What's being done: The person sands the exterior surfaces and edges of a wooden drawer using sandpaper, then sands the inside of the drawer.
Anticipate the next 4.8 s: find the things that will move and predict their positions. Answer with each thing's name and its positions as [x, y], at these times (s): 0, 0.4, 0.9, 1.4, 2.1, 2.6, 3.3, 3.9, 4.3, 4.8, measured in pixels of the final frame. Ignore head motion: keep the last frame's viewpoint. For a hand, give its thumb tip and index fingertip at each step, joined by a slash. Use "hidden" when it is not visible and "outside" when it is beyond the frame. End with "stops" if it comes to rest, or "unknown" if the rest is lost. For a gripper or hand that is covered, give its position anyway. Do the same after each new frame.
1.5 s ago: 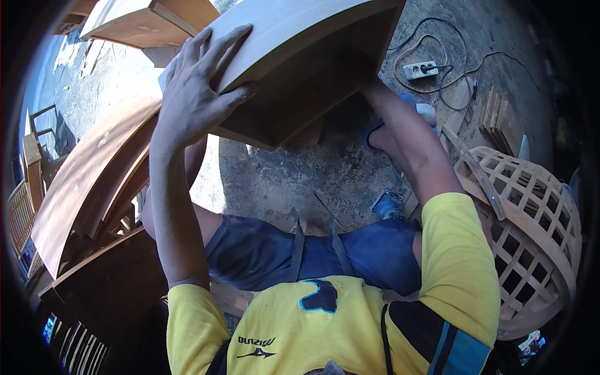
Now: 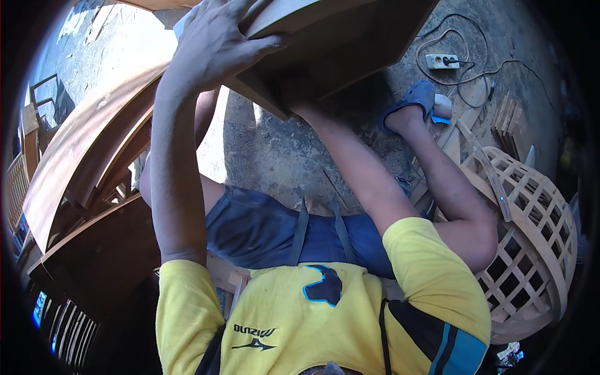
wooden drawer with curved front: [309, 33] [302, 39] [304, 44] [298, 44] [308, 40] [312, 41] [322, 25] [335, 10] [343, 13] [342, 18]
small piece of sandpaper: [289, 86] [309, 83] [295, 95] [317, 82] [297, 91] [301, 91] [339, 65] [353, 61] [381, 53] [322, 92]
right hand: [282, 78]/[281, 73] [298, 91]/[298, 82] [281, 105]/[276, 87] [304, 82]/[301, 71] [294, 74]/[301, 59] [291, 95]/[287, 81] [330, 66]/[327, 51] [342, 56]/[339, 47] [378, 55]/[376, 51] [323, 91]/[324, 82]

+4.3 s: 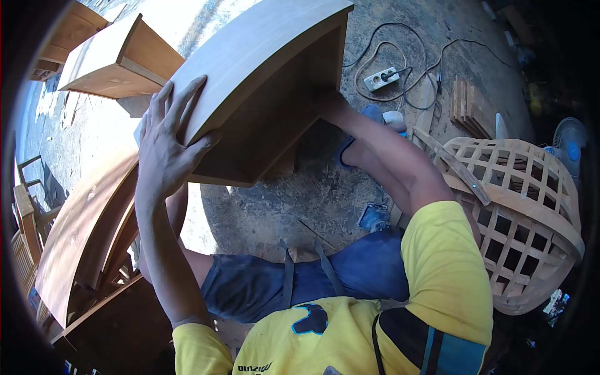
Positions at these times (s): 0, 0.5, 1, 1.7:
small piece of sandpaper: [319, 97] [274, 153] [290, 132] [243, 162]
right hand: [316, 100]/[314, 97] [275, 152]/[274, 143] [286, 125]/[283, 113] [237, 148]/[238, 133]

